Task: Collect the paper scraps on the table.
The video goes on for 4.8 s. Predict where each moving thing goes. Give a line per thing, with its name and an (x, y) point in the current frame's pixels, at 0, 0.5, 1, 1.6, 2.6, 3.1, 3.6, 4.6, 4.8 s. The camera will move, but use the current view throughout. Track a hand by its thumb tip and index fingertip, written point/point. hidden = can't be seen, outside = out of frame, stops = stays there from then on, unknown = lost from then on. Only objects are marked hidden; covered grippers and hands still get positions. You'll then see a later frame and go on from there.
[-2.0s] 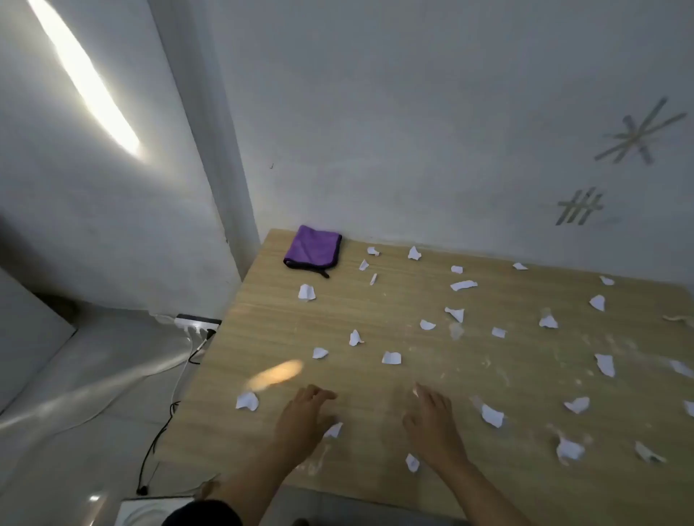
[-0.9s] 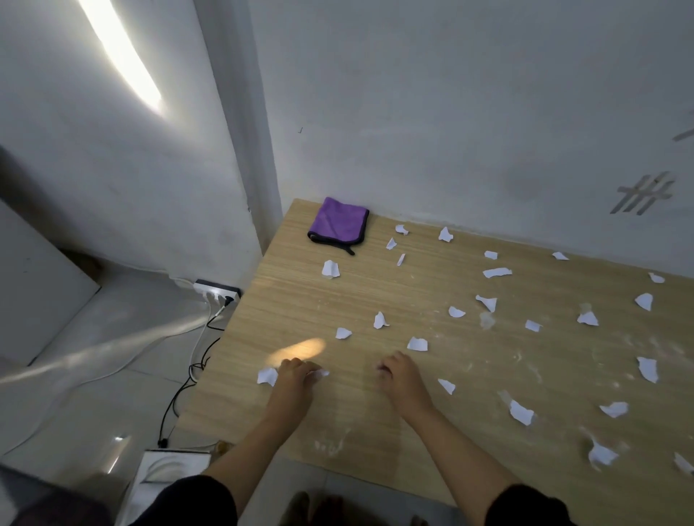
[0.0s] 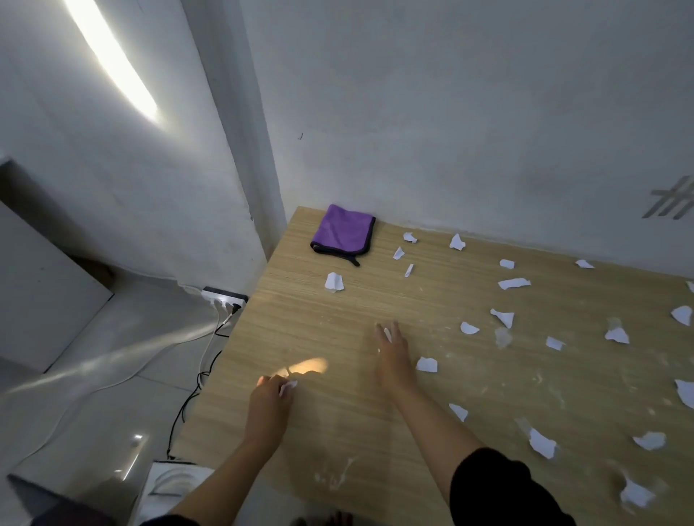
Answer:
white paper scrap: (290, 386) (366, 397) (446, 432) hidden hidden hidden hidden hidden hidden
white paper scrap: (387, 334) (402, 395) (460, 450) hidden hidden hidden hidden hidden hidden
white paper scrap: (427, 364) (427, 364) (427, 364) (427, 364) (429, 373) (438, 395) hidden hidden hidden
white paper scrap: (468, 328) (468, 328) (468, 328) (468, 328) (464, 345) (464, 410) (476, 440) hidden hidden
white paper scrap: (554, 343) (554, 343) (554, 343) (554, 343) (554, 343) (554, 343) (554, 343) (551, 341) (541, 330)
bunch of white paper scraps: hidden hidden hidden (458, 443) (458, 443) (458, 443) (474, 444) (493, 438) (493, 438)
left hand: (290, 386)/(291, 389) (371, 401)/(367, 390) (450, 433)/(450, 426) (461, 406)/(460, 396) (425, 368)/(420, 360) (429, 391)/(433, 385) (473, 452)/(451, 419) (506, 327)/(523, 302) (503, 321)/(513, 311)
right hand: (383, 349)/(377, 323) (405, 396)/(397, 393) (467, 436)/(459, 426) (539, 442)/(532, 436) (470, 339)/(466, 341) (463, 403)/(476, 405) (479, 449)/(468, 413) (555, 343)/(549, 333) (548, 325)/(541, 324)

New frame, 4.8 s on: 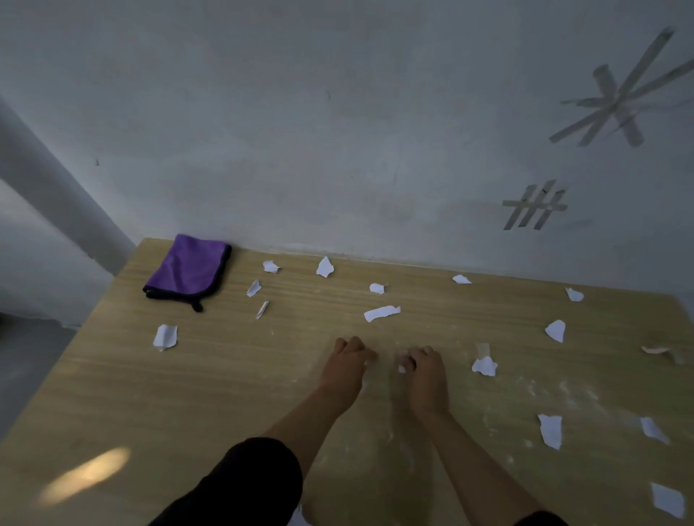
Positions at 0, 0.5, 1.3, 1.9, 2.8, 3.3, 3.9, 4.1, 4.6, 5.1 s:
white paper scrap: hidden (340, 297) (333, 307) (324, 450) hidden hidden hidden hidden hidden hidden
white paper scrap: (402, 369) (381, 321) hidden hidden hidden hidden hidden hidden hidden hidden
long white paper scrap: (382, 312) (374, 314) (370, 307) (341, 432) hidden hidden hidden hidden hidden hidden
white paper scrap: (324, 268) (324, 268) (329, 297) (320, 436) hidden hidden hidden hidden hidden hidden
white paper scrap: (377, 289) (377, 289) (373, 319) (346, 455) hidden hidden hidden hidden hidden hidden
white paper scrap: (166, 336) (166, 336) (166, 336) (166, 336) (166, 336) (169, 334) (204, 309) (234, 300) (264, 299) (273, 358)
white paper scrap: (271, 266) (271, 266) (271, 266) (271, 266) (271, 266) (271, 266) (271, 266) (267, 268) (294, 297) (310, 361)
left hand: (359, 364)/(374, 349) (340, 290)/(337, 290) (325, 300)/(330, 290) (323, 442)/(320, 435) (218, 437)/(226, 421) (166, 336)/(153, 321) (201, 303)/(203, 303) (230, 295)/(230, 295) (260, 296)/(259, 302) (268, 363)/(270, 362)
right hand: (409, 362)/(403, 361) (382, 313)/(376, 309) (377, 310)/(376, 305) (350, 441)/(344, 458) (307, 416)/(305, 399) (271, 328)/(246, 305) (272, 288)/(265, 285) (269, 283)/(262, 283) (291, 296)/(292, 298) (307, 359)/(311, 372)

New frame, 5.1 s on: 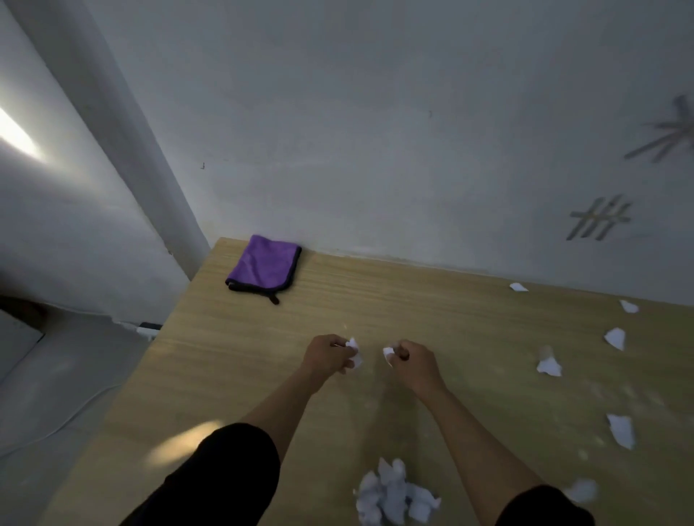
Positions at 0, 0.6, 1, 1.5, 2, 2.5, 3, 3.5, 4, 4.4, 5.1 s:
white paper scrap: (352, 349) (377, 480) hidden hidden hidden hidden hidden hidden hidden hidden hidden
white paper scrap: (388, 354) (419, 486) hidden hidden hidden hidden hidden hidden hidden hidden hidden
white paper scrap: (581, 490) (581, 490) (581, 490) (581, 490) (588, 497) (574, 474) hidden hidden hidden hidden hidden
white paper scrap: outside outside outside outside outside (684, 499) hidden hidden hidden hidden hidden
white paper scrap: (550, 367) (550, 367) (550, 367) (550, 367) (550, 367) (550, 367) (558, 372) (536, 386) (464, 412) (399, 466) hidden
white paper scrap: (621, 431) (621, 431) (621, 431) (621, 431) (621, 431) (621, 431) (620, 429) (607, 434) (504, 445) (447, 487) hidden
left hand: (354, 352)/(354, 352) (386, 488)/(370, 519) (395, 485)/(366, 465) outside outside/(596, 479) (579, 475)/(587, 475) (554, 381)/(570, 357) (542, 387)/(547, 388) (478, 415)/(473, 413) (413, 471)/(400, 474) (478, 396)/(486, 381)
right hand: (387, 351)/(394, 362) (423, 487)/(430, 505) outside/(469, 506) outside outside (667, 514)/(651, 497) (631, 439)/(629, 415) (612, 437)/(610, 434) (506, 443)/(506, 452) (457, 490)/(446, 472) (574, 440)/(569, 409)

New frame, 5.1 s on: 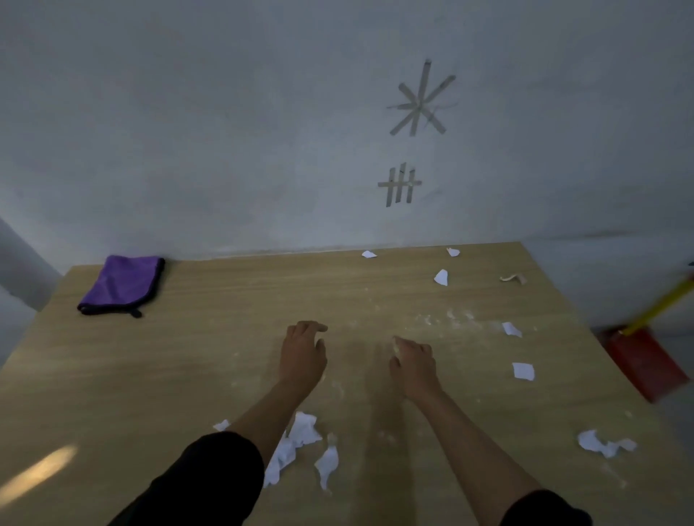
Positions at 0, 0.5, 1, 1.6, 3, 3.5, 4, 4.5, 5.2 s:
white paper scrap: (369, 254) (369, 254) (380, 253) (459, 260) hidden hidden hidden hidden hidden
white paper scrap: (453, 252) (453, 252) (453, 252) (456, 250) (294, 379) hidden hidden hidden hidden
curled paper scrap: (512, 278) (512, 278) (512, 278) (503, 281) (327, 397) hidden hidden hidden hidden
square white paper scrap: (524, 371) (524, 371) (524, 371) (524, 371) (524, 371) (524, 371) (524, 371) (524, 371) (503, 351)
twisted white paper scrap: (603, 445) (603, 445) (603, 445) (603, 445) (603, 445) (603, 445) (603, 445) (600, 432) (518, 335)
left hand: (317, 343)/(323, 329) (362, 274)/(364, 259) (379, 259)/(379, 262) (456, 257)/(456, 256) (293, 390)/(287, 382) (286, 435)/(289, 410) (439, 415)/(444, 399) (528, 391)/(529, 363) (498, 354)/(498, 352)
right hand: (395, 356)/(395, 335) (434, 293)/(436, 274) (455, 274)/(450, 279) (505, 286)/(502, 285) (333, 396)/(322, 383) (343, 431)/(330, 411) (556, 447)/(554, 424) (593, 426)/(586, 424) (528, 330)/(521, 330)

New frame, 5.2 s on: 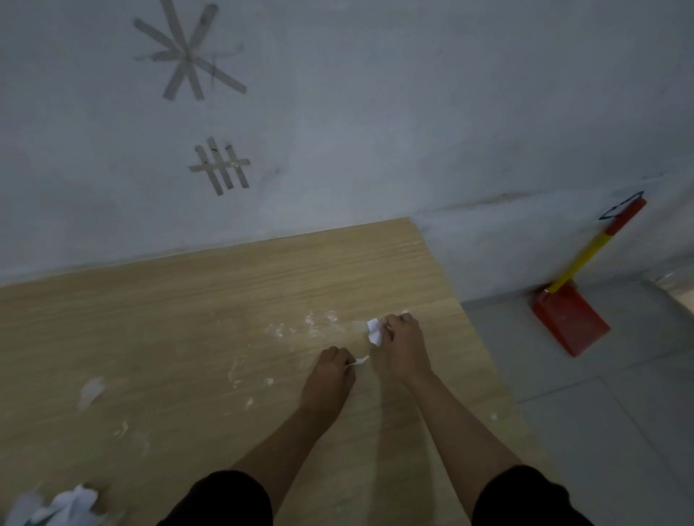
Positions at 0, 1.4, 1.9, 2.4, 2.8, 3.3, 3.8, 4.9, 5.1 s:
square white paper scrap: (359, 361) (31, 483) hidden hidden hidden hidden hidden hidden hidden
twisted white paper scrap: (376, 338) (80, 520) hidden hidden hidden hidden hidden hidden hidden
bunch of white paper scraps: (60, 510) (60, 510) (59, 525) outside (79, 520) (88, 525) (159, 447) (176, 451) (162, 451)
left hand: (349, 367)/(351, 364) (12, 497)/(19, 483) outside outside outside/(15, 514) outside outside outside outside
right hand: (387, 331)/(382, 331) (84, 524)/outside outside outside/(21, 509) outside/(3, 522) outside (90, 477)/(92, 489) (102, 492)/(96, 498) (86, 493)/(68, 509)

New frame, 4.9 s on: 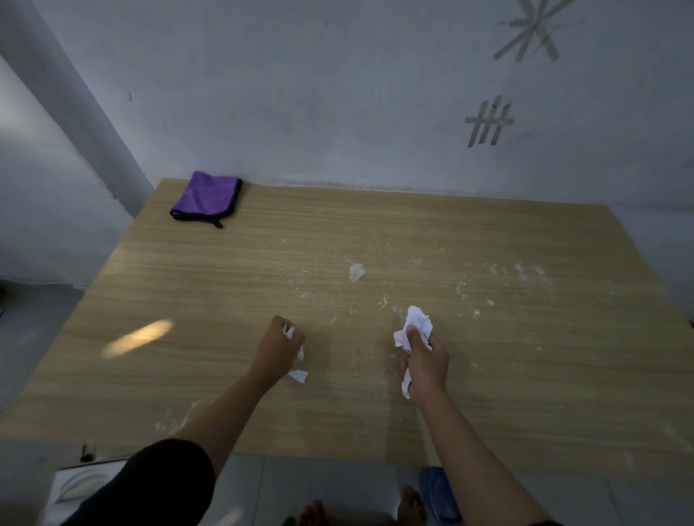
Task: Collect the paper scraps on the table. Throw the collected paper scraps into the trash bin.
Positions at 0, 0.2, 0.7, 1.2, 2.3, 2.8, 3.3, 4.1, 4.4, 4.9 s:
bunch of white paper scraps: (414, 331) (410, 326) (406, 329) (445, 342) (510, 493) (486, 498) (465, 502) (465, 502) (465, 502) hidden
small bunch of white paper scraps: (293, 339) (287, 368) (298, 372) (384, 360) (492, 509) (469, 483) hidden hidden hidden hidden
left hand: (298, 335)/(298, 333) (292, 358)/(300, 353) (302, 363)/(296, 365) (393, 349)/(389, 357) (495, 497)/(485, 495) (480, 477)/(485, 487) (485, 490)/(489, 496) outside/(527, 505) (499, 499)/(479, 478) (302, 430)/(295, 404)
right hand: (411, 327)/(404, 330) (406, 323)/(397, 328) (403, 326)/(398, 328) (448, 342)/(441, 350) (533, 500)/(519, 499) unknown

